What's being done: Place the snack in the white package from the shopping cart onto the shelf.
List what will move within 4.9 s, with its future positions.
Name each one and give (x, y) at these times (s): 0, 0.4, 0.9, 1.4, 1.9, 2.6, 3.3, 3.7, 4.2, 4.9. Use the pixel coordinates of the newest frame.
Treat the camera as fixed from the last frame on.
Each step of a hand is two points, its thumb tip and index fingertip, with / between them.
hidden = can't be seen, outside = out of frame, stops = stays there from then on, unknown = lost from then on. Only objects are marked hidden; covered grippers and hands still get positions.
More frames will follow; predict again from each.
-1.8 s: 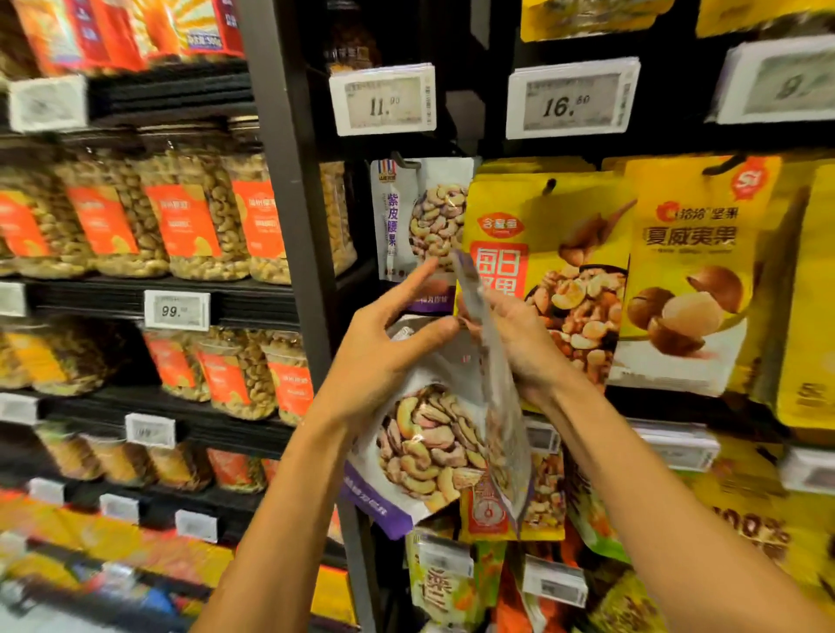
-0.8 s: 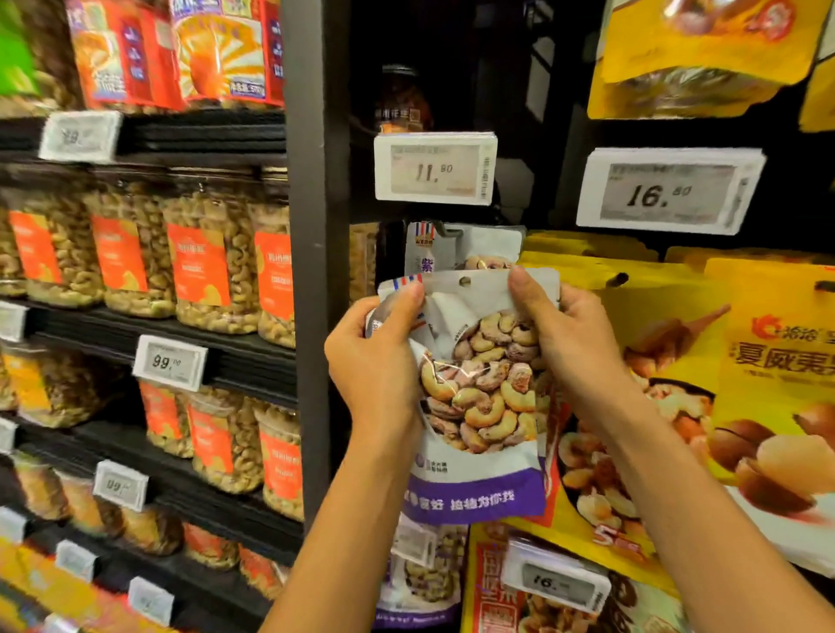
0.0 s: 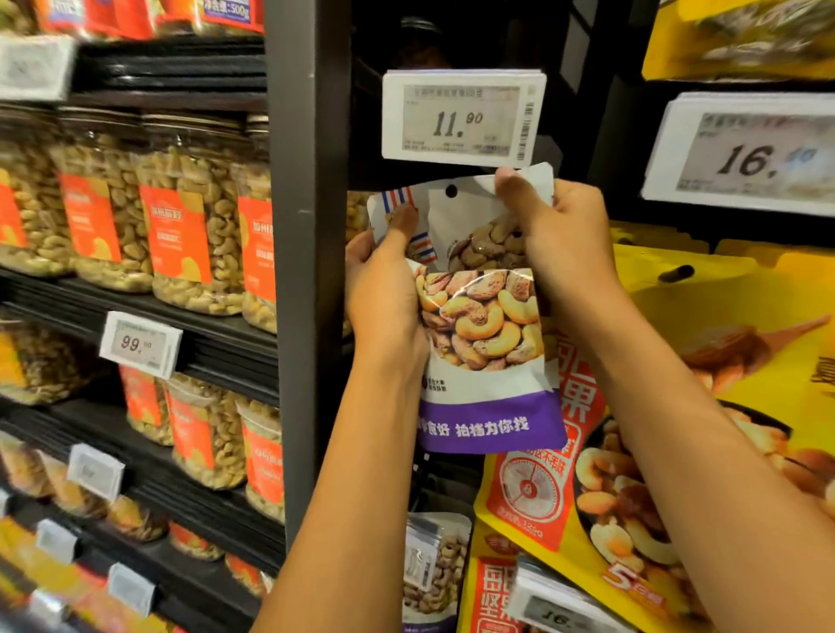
white and purple cashew pouch: (470, 232) (475, 230) (470, 292) (479, 266) (479, 266) hidden hidden hidden hidden hidden
white and purple cashew pouch: (483, 350) (480, 344) (472, 447) (485, 429) (498, 352) (487, 323) (456, 315) stops
left hand: (412, 209)/(393, 214) (426, 194)/(403, 205) (435, 294)/(434, 308) (361, 286)/(414, 307) (422, 219)/(439, 236) (431, 205)/(421, 230) (460, 417)/(454, 362) outside unknown
right hand: (501, 159)/(498, 203) (499, 180)/(499, 216) (573, 236)/(558, 236) (598, 365)/(516, 382) (521, 206)/(501, 234) (511, 200)/(503, 230) (502, 391)/(491, 348) outside unknown

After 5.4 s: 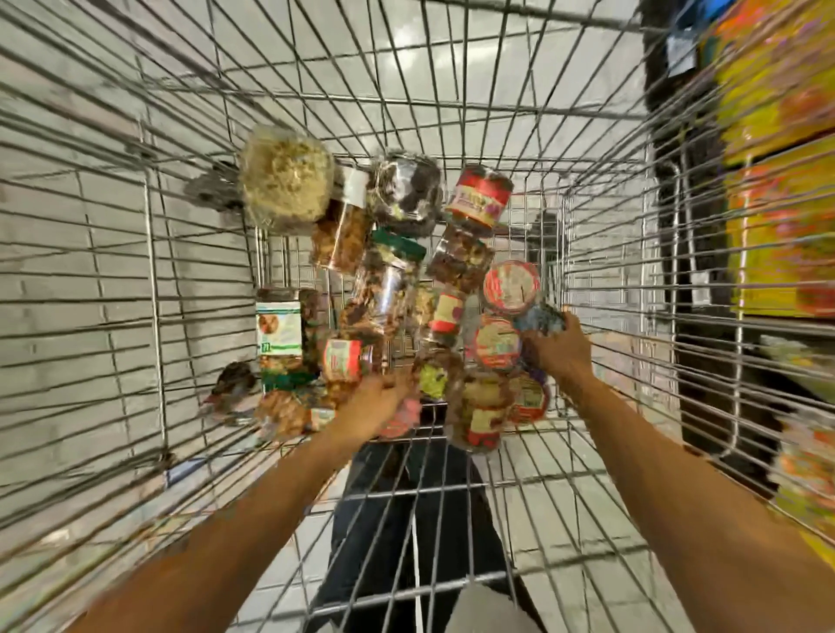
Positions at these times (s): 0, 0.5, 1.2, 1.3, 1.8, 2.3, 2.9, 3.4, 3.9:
white and purple cashew pouch: (539, 329) (406, 359) hidden hidden hidden hidden hidden hidden hidden
left hand: (409, 385)/(418, 397) (388, 216)/(432, 257) unknown
right hand: (528, 322)/(552, 314) (409, 469)/(421, 303) unknown

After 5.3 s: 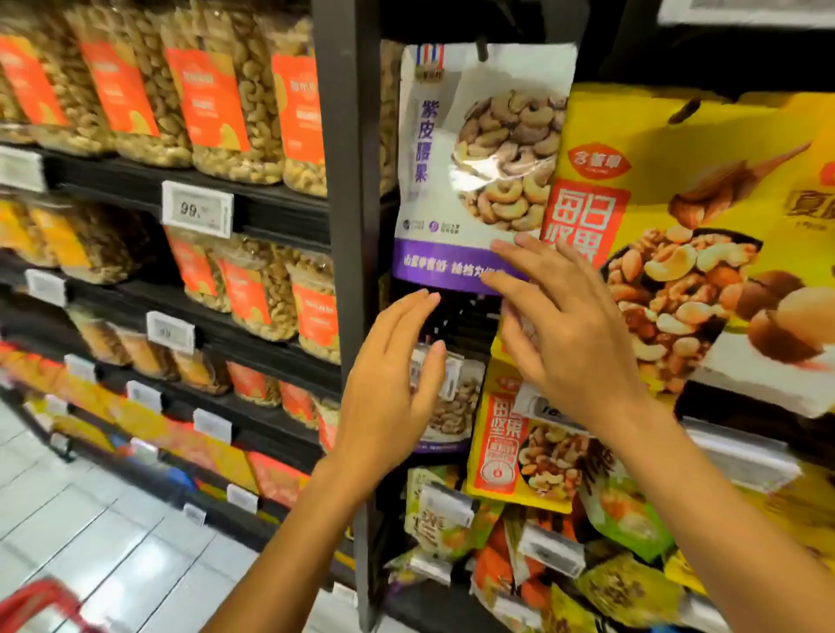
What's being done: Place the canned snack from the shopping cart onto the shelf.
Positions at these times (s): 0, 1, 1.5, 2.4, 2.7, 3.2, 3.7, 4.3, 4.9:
wire shopping cart with red trim: (39, 608) (39, 608) (39, 608) outside outside outside outside outside outside

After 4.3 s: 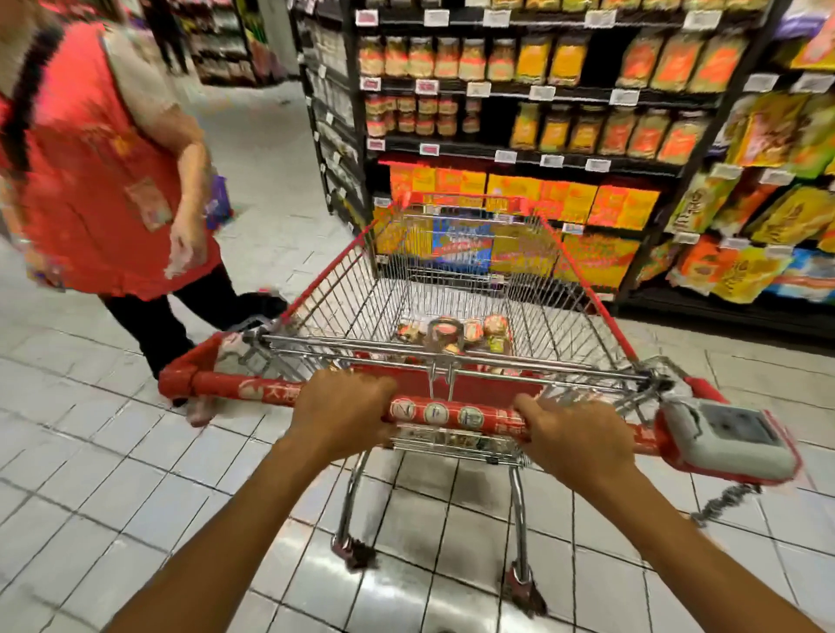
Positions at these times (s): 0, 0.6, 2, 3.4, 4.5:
wire shopping cart with red trim: (450, 320) (366, 283) (246, 231) (195, 279) (195, 279)
left hand: (397, 416)/(382, 395) (302, 318)/(288, 311) (82, 220)/(69, 216) (240, 230)/(237, 231) (214, 160)/(218, 159)
right hand: (535, 446)/(541, 425) (399, 310)/(396, 297) (136, 216)/(144, 209) (318, 255)/(318, 265) (233, 144)/(235, 149)

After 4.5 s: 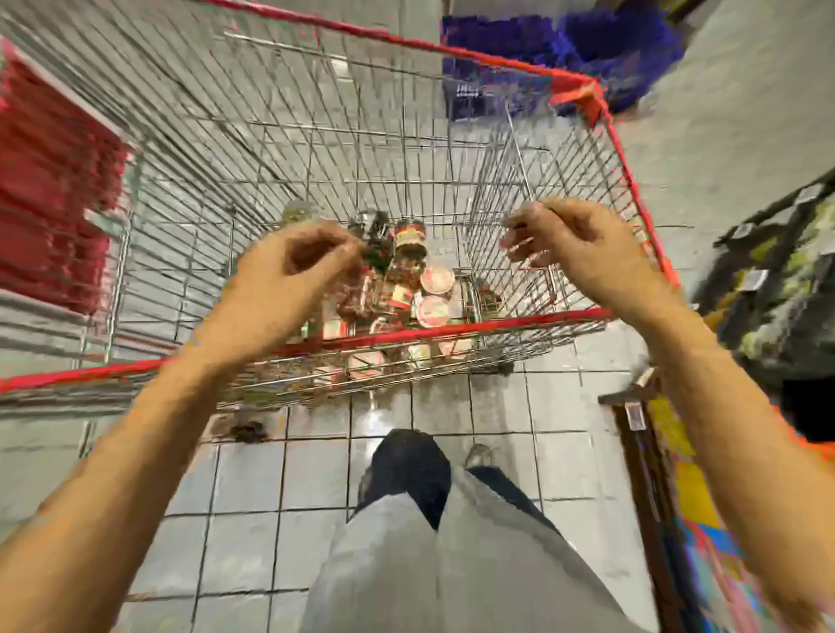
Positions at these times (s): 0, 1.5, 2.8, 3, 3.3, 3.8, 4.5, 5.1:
small nut can with red and yellow label: (433, 312) (362, 211) outside outside outside outside outside outside
small nut can with red and yellow label: (437, 281) (424, 188) outside outside outside outside outside outside
left hand: (360, 238)/(370, 244) (367, 202)/(358, 195) outside outside outside outside outside outside
right hand: (506, 201)/(493, 218) (419, 188)/(440, 174) outside outside outside outside outside outside

